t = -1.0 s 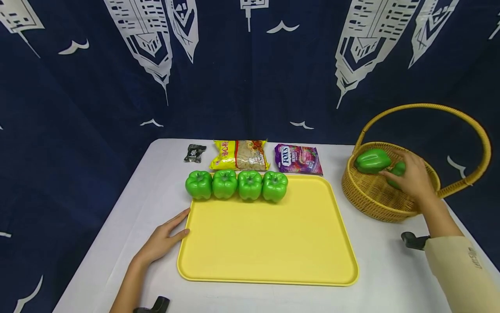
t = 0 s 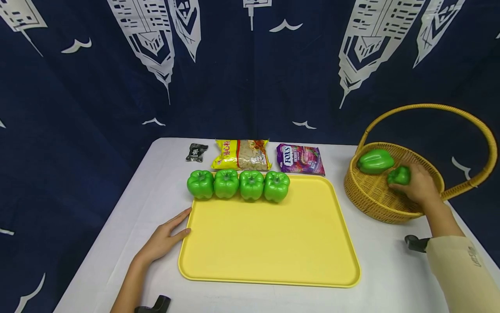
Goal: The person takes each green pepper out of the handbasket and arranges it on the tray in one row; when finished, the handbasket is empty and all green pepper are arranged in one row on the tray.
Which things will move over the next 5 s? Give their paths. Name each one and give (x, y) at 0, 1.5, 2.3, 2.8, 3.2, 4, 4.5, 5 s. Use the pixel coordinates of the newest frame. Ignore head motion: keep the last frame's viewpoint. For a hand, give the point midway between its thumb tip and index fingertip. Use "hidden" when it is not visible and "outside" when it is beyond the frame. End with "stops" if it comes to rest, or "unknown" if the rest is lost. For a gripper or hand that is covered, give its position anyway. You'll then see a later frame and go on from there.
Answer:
green bell pepper: (402, 177) (382, 170) (313, 189) (303, 190) stops
right hand: (400, 174) (385, 168) (315, 188) (305, 187) (304, 186) (350, 171) (384, 160) (380, 159)

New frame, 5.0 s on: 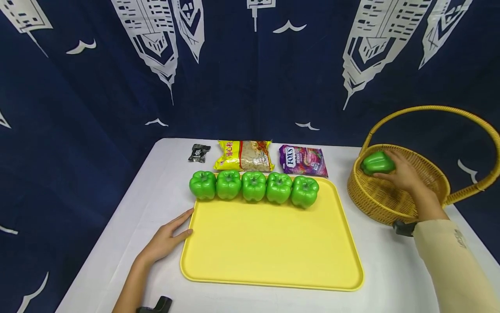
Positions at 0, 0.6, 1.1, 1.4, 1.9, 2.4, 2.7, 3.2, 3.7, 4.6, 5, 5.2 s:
green bell pepper: (379, 163) (380, 167) (385, 178) (388, 181) (391, 175) (379, 173) (365, 177) (340, 190) (332, 194) stops
right hand: (384, 161) (386, 165) (394, 176) (398, 179) (402, 174) (384, 171) (365, 176) (340, 189) (332, 192) stops

